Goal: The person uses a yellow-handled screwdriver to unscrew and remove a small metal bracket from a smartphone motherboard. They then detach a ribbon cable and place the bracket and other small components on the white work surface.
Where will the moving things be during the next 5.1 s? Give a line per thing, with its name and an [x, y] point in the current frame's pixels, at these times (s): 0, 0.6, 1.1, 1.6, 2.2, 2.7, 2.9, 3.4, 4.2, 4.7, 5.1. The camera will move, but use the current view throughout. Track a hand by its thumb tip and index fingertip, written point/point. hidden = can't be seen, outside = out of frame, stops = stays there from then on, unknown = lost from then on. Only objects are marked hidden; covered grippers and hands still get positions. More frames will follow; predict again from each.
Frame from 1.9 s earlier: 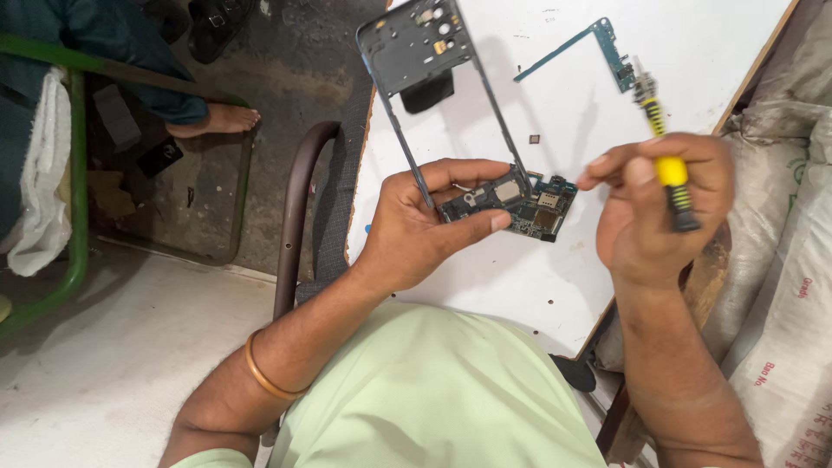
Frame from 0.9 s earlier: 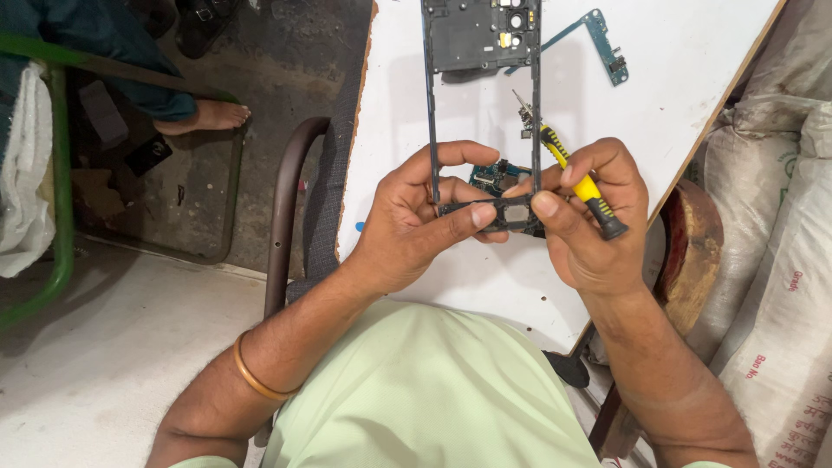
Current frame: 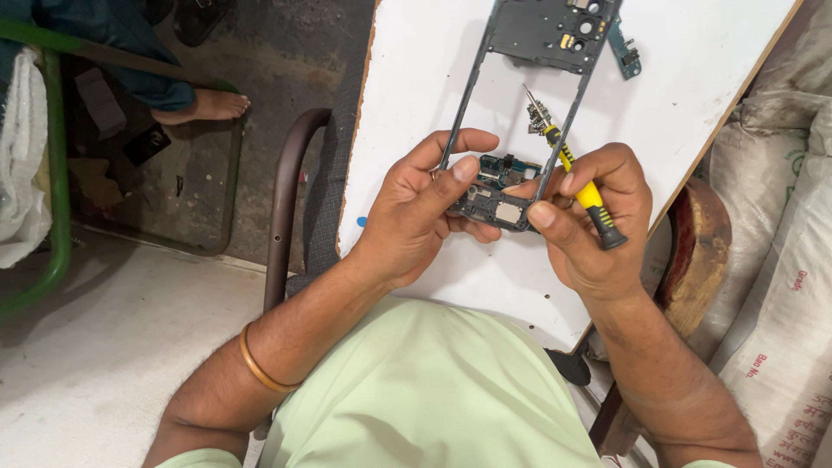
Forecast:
black phone mid-frame: [525, 97] [531, 96] [527, 97] [515, 92] [538, 97] [541, 123] [512, 133] [499, 135] [456, 104] [445, 185] [467, 227]
yellow and black screwdriver: [578, 178] [581, 183] [586, 177] [590, 162] [568, 183] [565, 187] [554, 190] [563, 199] [598, 173] [597, 191] [603, 185]
small black speaker module with metal plate: [495, 208] [492, 209] [497, 211] [507, 195] [501, 203] [500, 210] [500, 212] [499, 219] [505, 194] [517, 222] [543, 233]
left hand: [466, 163]/[492, 143] [455, 160]/[482, 188] [465, 166]/[487, 186] [496, 209]/[509, 178] [510, 215]/[514, 177] [512, 231]/[516, 215] [506, 239]/[513, 211] [508, 232]/[505, 207] [492, 228]/[476, 173] [492, 211]/[510, 167] [509, 204]/[509, 183]
right hand: [541, 208]/[573, 182] [536, 211]/[570, 196] [542, 207]/[578, 189] [549, 181]/[581, 173] [530, 189]/[550, 176] [517, 215]/[556, 184] [513, 217]/[546, 187] [539, 204]/[554, 194] [551, 188]/[589, 170] [552, 206]/[586, 193] [562, 204]/[594, 186]

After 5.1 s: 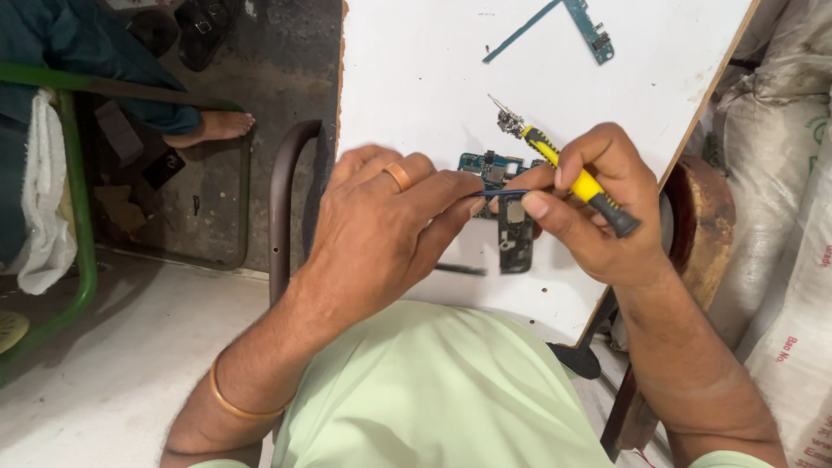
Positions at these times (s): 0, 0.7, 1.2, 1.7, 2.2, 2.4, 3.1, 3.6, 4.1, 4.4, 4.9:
black phone mid-frame: [439, 229] [458, 239] [464, 246] [457, 242] [453, 242] [448, 243] [389, 174] [385, 136] [394, 130] stops
yellow and black screwdriver: [573, 175] [568, 156] [550, 161] [554, 152] [558, 169] [568, 177] [601, 133] [592, 136] [585, 146] [594, 169] [581, 148]
small black speaker module with metal plate: [515, 229] [504, 195] [510, 206] [497, 191] [498, 184] [503, 181] [540, 135] [529, 133] [520, 169] [517, 178] [508, 175]
left hand: [475, 203]/[474, 182] [468, 187]/[482, 192] [467, 190]/[482, 212] [460, 179]/[470, 192] [459, 171]/[461, 193] [459, 167]/[458, 191] [414, 103]/[412, 116] [482, 138]/[471, 101] [488, 182]/[489, 159] [475, 194]/[479, 162] [471, 187]/[474, 158]
right hand: [535, 198]/[564, 177] [521, 184]/[560, 159] [526, 193]/[558, 165] [495, 195]/[540, 155] [490, 199]/[540, 179] [519, 171]/[551, 170] [559, 143]/[593, 131] [541, 157]/[581, 135] [533, 170]/[572, 146] [537, 178]/[583, 167] [525, 183]/[570, 151]

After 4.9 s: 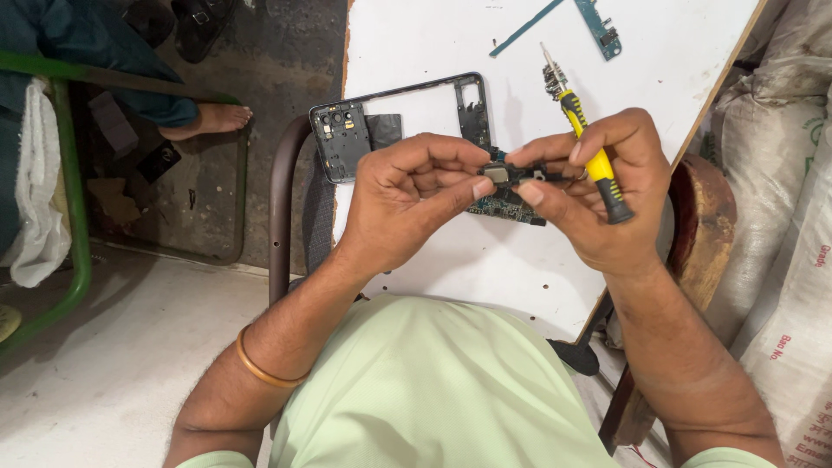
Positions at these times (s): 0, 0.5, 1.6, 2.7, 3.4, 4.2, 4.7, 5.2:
yellow and black screwdriver: [591, 147] [583, 151] [577, 152] [573, 157] [574, 158] [577, 170] [581, 157] [578, 164]
small black speaker module with metal plate: [516, 174] [517, 185] [507, 180] [499, 179] [495, 180] [498, 182] stops
left hand: [479, 186]/[482, 157] [481, 183]/[502, 179] [481, 172]/[491, 185] [475, 145]/[493, 182] [467, 160]/[479, 179] [498, 219]/[490, 196] [478, 189]/[489, 176] [503, 209]/[502, 191]
right hand: [534, 182]/[580, 150] [537, 182]/[574, 153] [526, 179]/[563, 155] [530, 181]/[564, 157] [521, 178]/[560, 160] [518, 189]/[560, 175] [525, 176]/[562, 164] [519, 187]/[558, 162]

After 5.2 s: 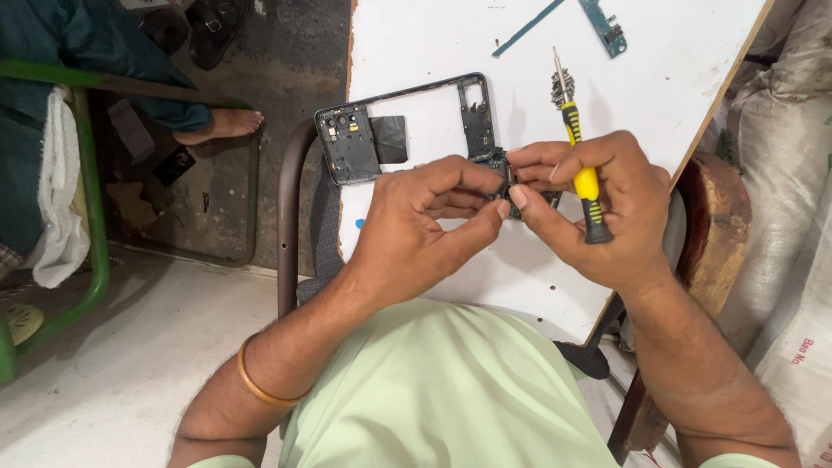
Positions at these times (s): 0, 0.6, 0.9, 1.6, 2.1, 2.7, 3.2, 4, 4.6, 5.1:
yellow and black screwdriver: [581, 162] [564, 193] [577, 192] [585, 156] [556, 172] [601, 205] [579, 201] [583, 207] [565, 176] [576, 206]
small black speaker module with metal plate: [504, 182] [509, 195] [514, 203] [500, 188] [498, 200] [473, 150] [483, 147] [484, 153] [481, 150] [485, 162]
left hand: [504, 209]/[503, 191] [511, 213]/[501, 201] [501, 220]/[497, 213] [481, 182]/[489, 190] [489, 191]/[487, 159] [435, 148]/[452, 116] [443, 151]/[454, 131] [447, 157]/[455, 142] [437, 153]/[447, 143] [444, 164]/[451, 154]
right hand: [522, 186]/[560, 160] [511, 206]/[550, 195] [528, 195]/[558, 198] [516, 219]/[568, 163] [509, 213]/[543, 181] [594, 206]/[569, 183] [565, 195]/[553, 166] [564, 200]/[547, 174] [585, 163]/[542, 166] [574, 196]/[540, 184]

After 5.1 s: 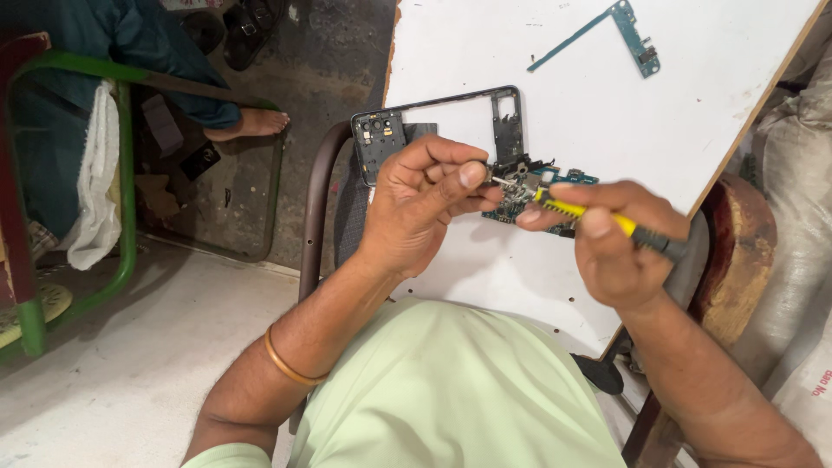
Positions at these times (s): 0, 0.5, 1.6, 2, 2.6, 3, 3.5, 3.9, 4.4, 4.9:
yellow and black screwdriver: [598, 218] [583, 186] [562, 193] [548, 200] [556, 202] [557, 205] [547, 202] [551, 201] stops
small black speaker module with metal plate: [510, 170] [507, 172] [508, 209] [506, 209] [518, 196] [517, 203] [516, 204] [503, 201] [506, 201] [510, 215]
left hand: [470, 171]/[476, 161] [467, 171]/[475, 165] [495, 158]/[497, 169] [498, 159]/[503, 176] [508, 188]/[530, 166] [519, 193]/[534, 166] [513, 189]/[527, 165] [499, 166]/[512, 171] [503, 164]/[507, 182] [516, 179]/[519, 179]
right hand: [597, 208]/[563, 195] [603, 167]/[558, 180] [532, 206]/[540, 181] [521, 209]/[527, 185] [520, 197]/[536, 186] [531, 197]/[546, 180] [533, 191]/[541, 177] [523, 192]/[532, 176] [524, 193]/[527, 183] [523, 203]/[525, 185]

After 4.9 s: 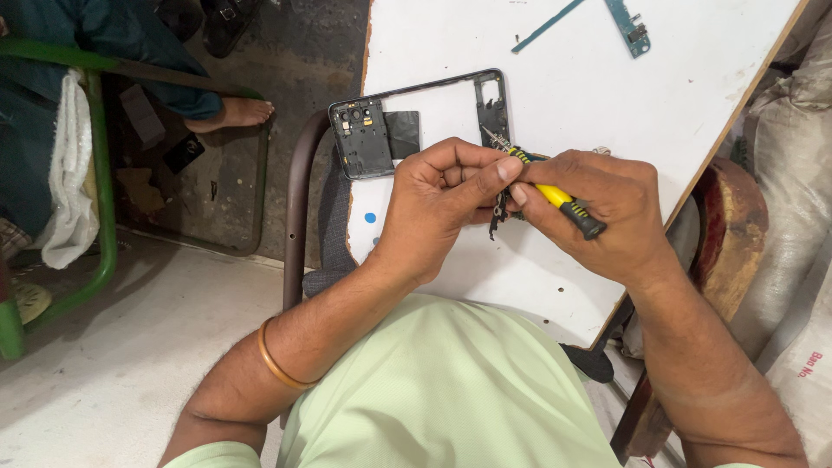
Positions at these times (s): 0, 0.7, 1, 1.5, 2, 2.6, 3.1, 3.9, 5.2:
yellow and black screwdriver: [546, 189] [539, 200] [544, 197] [568, 189] [556, 183] [591, 167] [574, 192] [586, 162] [560, 165]
small black speaker module with metal plate: [501, 204] [500, 206] [501, 206] [506, 197] [495, 208] [538, 189] [522, 181] [527, 185] [507, 176]
left hand: [506, 166]/[510, 166] [505, 166]/[515, 154] [508, 167]/[518, 152] [501, 171]/[523, 158] [504, 179]/[519, 156] [523, 209]/[527, 183] [522, 206]/[531, 207] [521, 202]/[526, 176] [499, 183]/[509, 168]
right hand: [514, 191]/[516, 173] [518, 187]/[526, 174] [514, 191]/[525, 178] [542, 173]/[546, 162] [529, 189]/[526, 171] [554, 164]/[563, 148] [539, 177]/[554, 172] [553, 166]/[560, 146] [536, 185]/[536, 145]

